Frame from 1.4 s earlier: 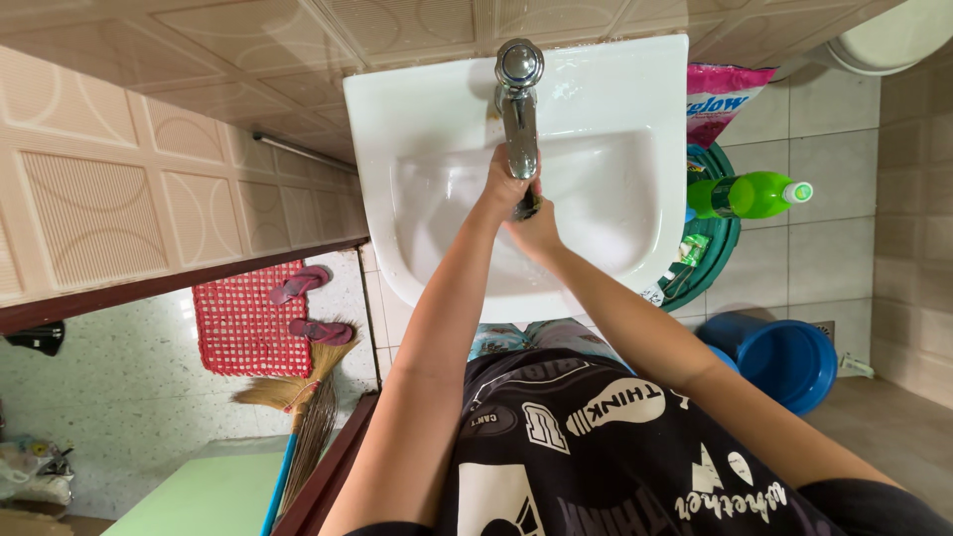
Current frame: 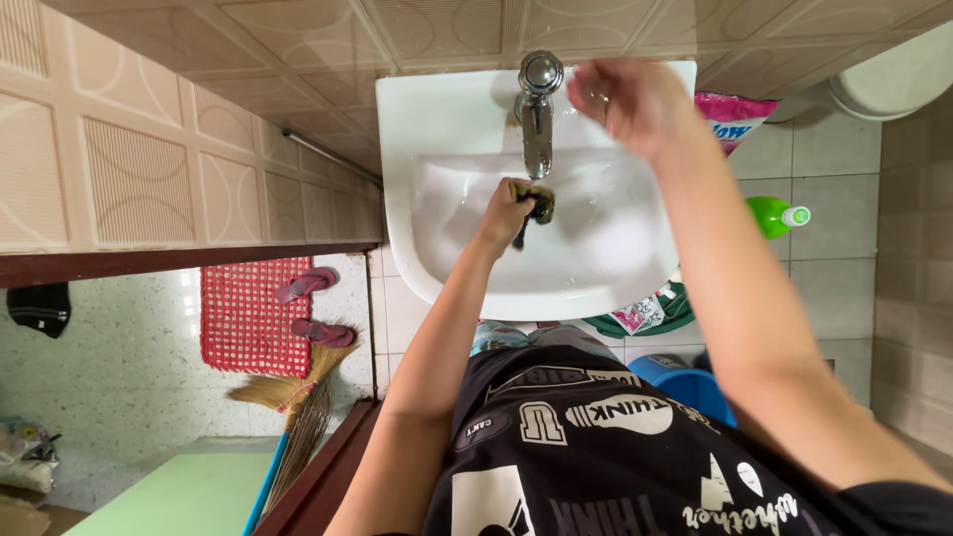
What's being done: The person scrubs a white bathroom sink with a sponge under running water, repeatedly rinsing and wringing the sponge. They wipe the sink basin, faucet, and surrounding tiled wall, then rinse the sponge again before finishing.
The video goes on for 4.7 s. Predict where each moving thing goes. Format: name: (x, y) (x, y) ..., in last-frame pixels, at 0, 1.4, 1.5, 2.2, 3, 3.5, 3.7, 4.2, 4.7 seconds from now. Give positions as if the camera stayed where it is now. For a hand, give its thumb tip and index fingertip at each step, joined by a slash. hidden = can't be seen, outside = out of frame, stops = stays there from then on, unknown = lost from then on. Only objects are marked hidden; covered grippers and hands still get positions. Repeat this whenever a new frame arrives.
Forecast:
orange and black scrubbing sponge: (535, 207) (504, 83) (503, 88) (502, 121) (482, 94) (506, 128) (518, 131) (502, 195) (505, 126)
left hand: (533, 197)/(530, 187) (504, 88)/(510, 68) (506, 102)/(514, 81) (543, 123)/(534, 108) (499, 115)/(502, 90) (551, 155)/(554, 120) (561, 173)/(563, 146) (502, 229)/(494, 181) (484, 115)/(497, 74)
right hand: (608, 61)/(596, 70) (585, 128)/(572, 130) (600, 102)/(582, 103) (592, 106)/(574, 106) (584, 165)/(570, 162) (558, 152)/(534, 148) (573, 140)/(540, 137) (555, 151)/(547, 157) (552, 21)/(536, 23)

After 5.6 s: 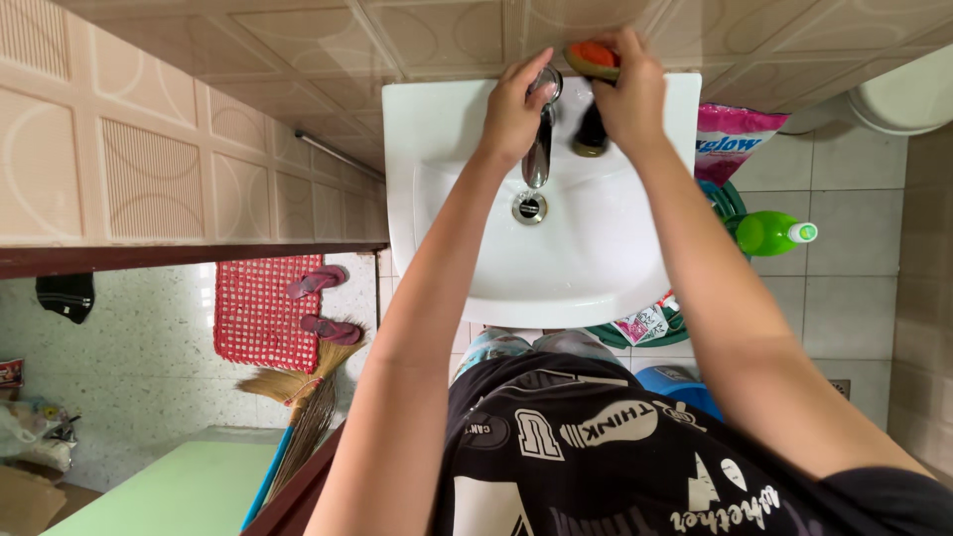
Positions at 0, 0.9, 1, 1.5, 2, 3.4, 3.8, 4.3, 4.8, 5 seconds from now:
orange and black scrubbing sponge: (593, 77) (556, 137) (547, 148) (548, 160) (556, 156) (545, 219) (522, 240) (501, 206) (526, 234) (495, 232)
left hand: (550, 88)/(547, 49) (543, 92)/(538, 54) (542, 92)/(539, 53) (538, 94)/(534, 59) (534, 93)/(529, 56) (490, 163)/(517, 171) (484, 188)/(511, 192) (497, 184)/(523, 188) (516, 224)/(517, 208) (496, 228)/(500, 227)
right hand: (597, 77)/(600, 38) (567, 165)/(555, 124) (551, 186)/(526, 147) (554, 179)/(522, 138) (546, 152)/(525, 128) (561, 207)/(534, 196) (549, 220)/(527, 207) (519, 210)/(549, 167) (552, 207)/(551, 188) (552, 185)/(538, 190)

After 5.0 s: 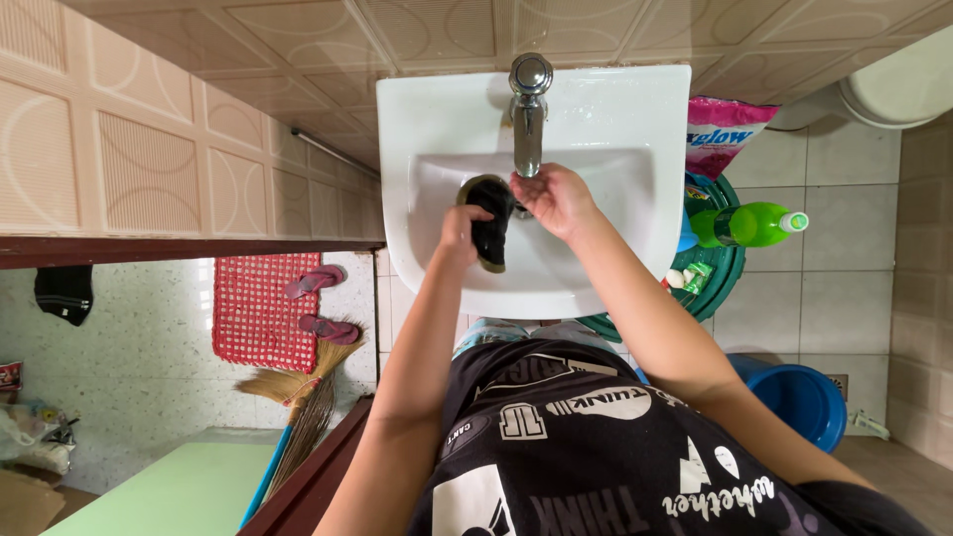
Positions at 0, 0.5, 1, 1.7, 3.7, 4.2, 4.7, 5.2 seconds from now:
orange and black scrubbing sponge: (488, 217) (527, 202) (525, 204) (557, 197) (588, 14) (601, 1) outside (677, 58)
left hand: (490, 213)/(494, 212) (519, 197)/(516, 171) (524, 186)/(524, 157) (548, 181)/(552, 164) outside unknown
right hand: (545, 169)/(531, 173) (576, 131)/(557, 141) (511, 140)/(507, 143) (603, 181)/(568, 188) (543, 45)/(555, 30) (558, 5)/(569, 5) (579, 30)/outside (689, 86)/(702, 46)

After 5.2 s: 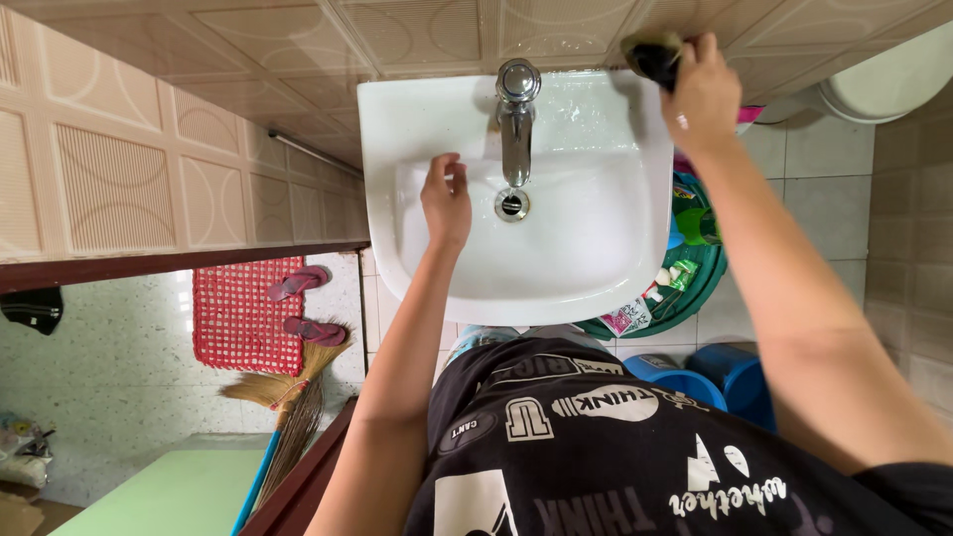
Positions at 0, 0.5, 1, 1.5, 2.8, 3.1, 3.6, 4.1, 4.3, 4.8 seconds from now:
orange and black scrubbing sponge: (654, 61) (556, 207) (536, 208) (539, 226) (537, 221) (532, 219) (526, 220) (535, 204) (536, 208) (540, 220)
left hand: (459, 171)/(458, 158) (499, 196)/(500, 190) (499, 179)/(510, 167) (530, 172)/(529, 172) (522, 183)/(527, 169) (509, 163)/(528, 160) (520, 164)/(530, 172) (516, 171)/(522, 193) (520, 176)/(522, 187) (524, 185)/(526, 161)
right hand: (667, 88)/(678, 49) (558, 211)/(552, 188) (553, 181)/(519, 185) (556, 181)/(521, 194) (559, 201)/(529, 198) (571, 182)/(517, 195) (507, 242)/(510, 243) (507, 241)/(513, 243) (509, 232)/(515, 217) (569, 176)/(531, 196)

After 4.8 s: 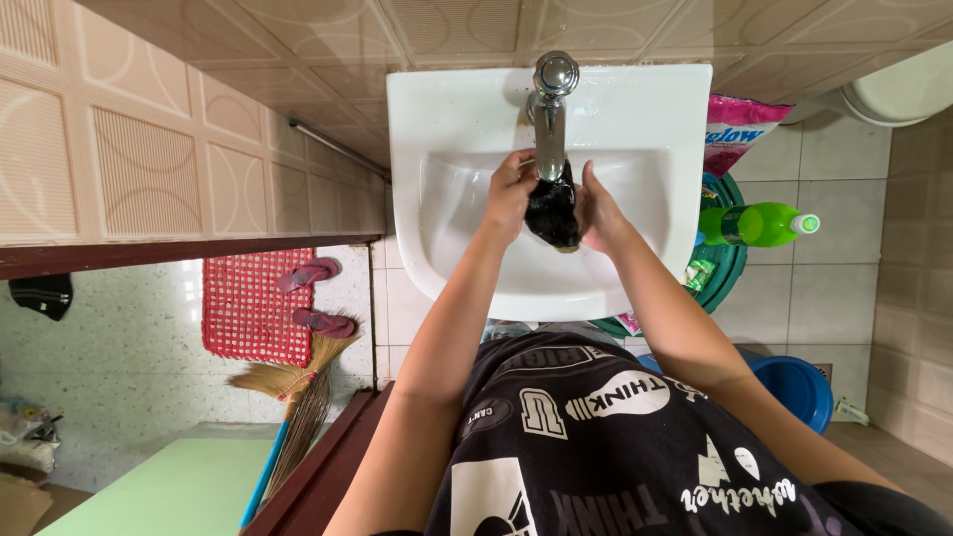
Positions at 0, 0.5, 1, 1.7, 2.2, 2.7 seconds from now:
orange and black scrubbing sponge: (552, 211) (550, 209) (563, 202) (548, 240) (557, 202) (558, 199)
left hand: (538, 174)/(541, 151) (528, 178)/(527, 171) (534, 191)/(541, 165) (562, 171)/(570, 167) (525, 173)/(517, 159) (520, 186)/(518, 157)
right hand: (584, 168)/(544, 186) (570, 197)/(553, 189) (612, 182)/(577, 179) (552, 206)/(536, 204) (585, 168)/(558, 172) (584, 162)/(557, 170)

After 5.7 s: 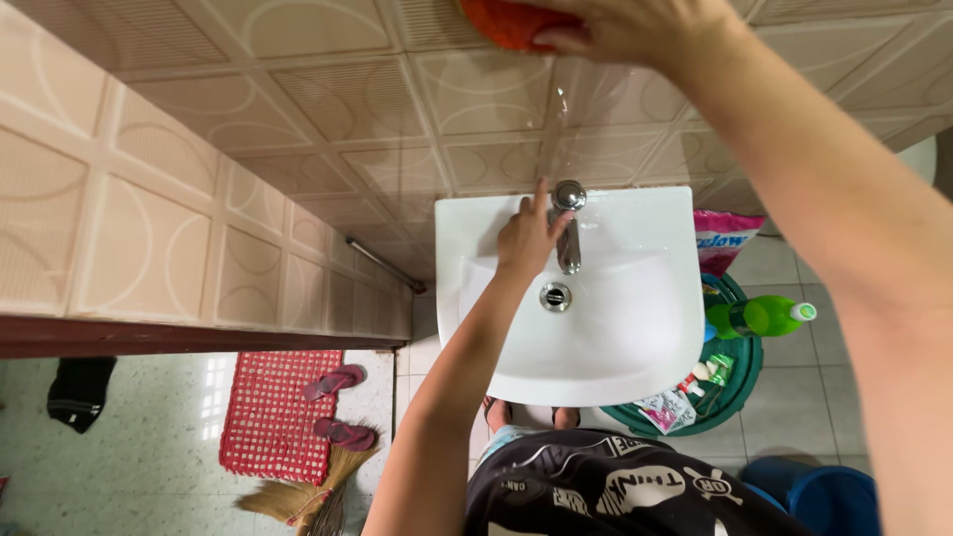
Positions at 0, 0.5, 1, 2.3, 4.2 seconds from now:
orange and black scrubbing sponge: hidden hidden (440, 95) (426, 54) outside

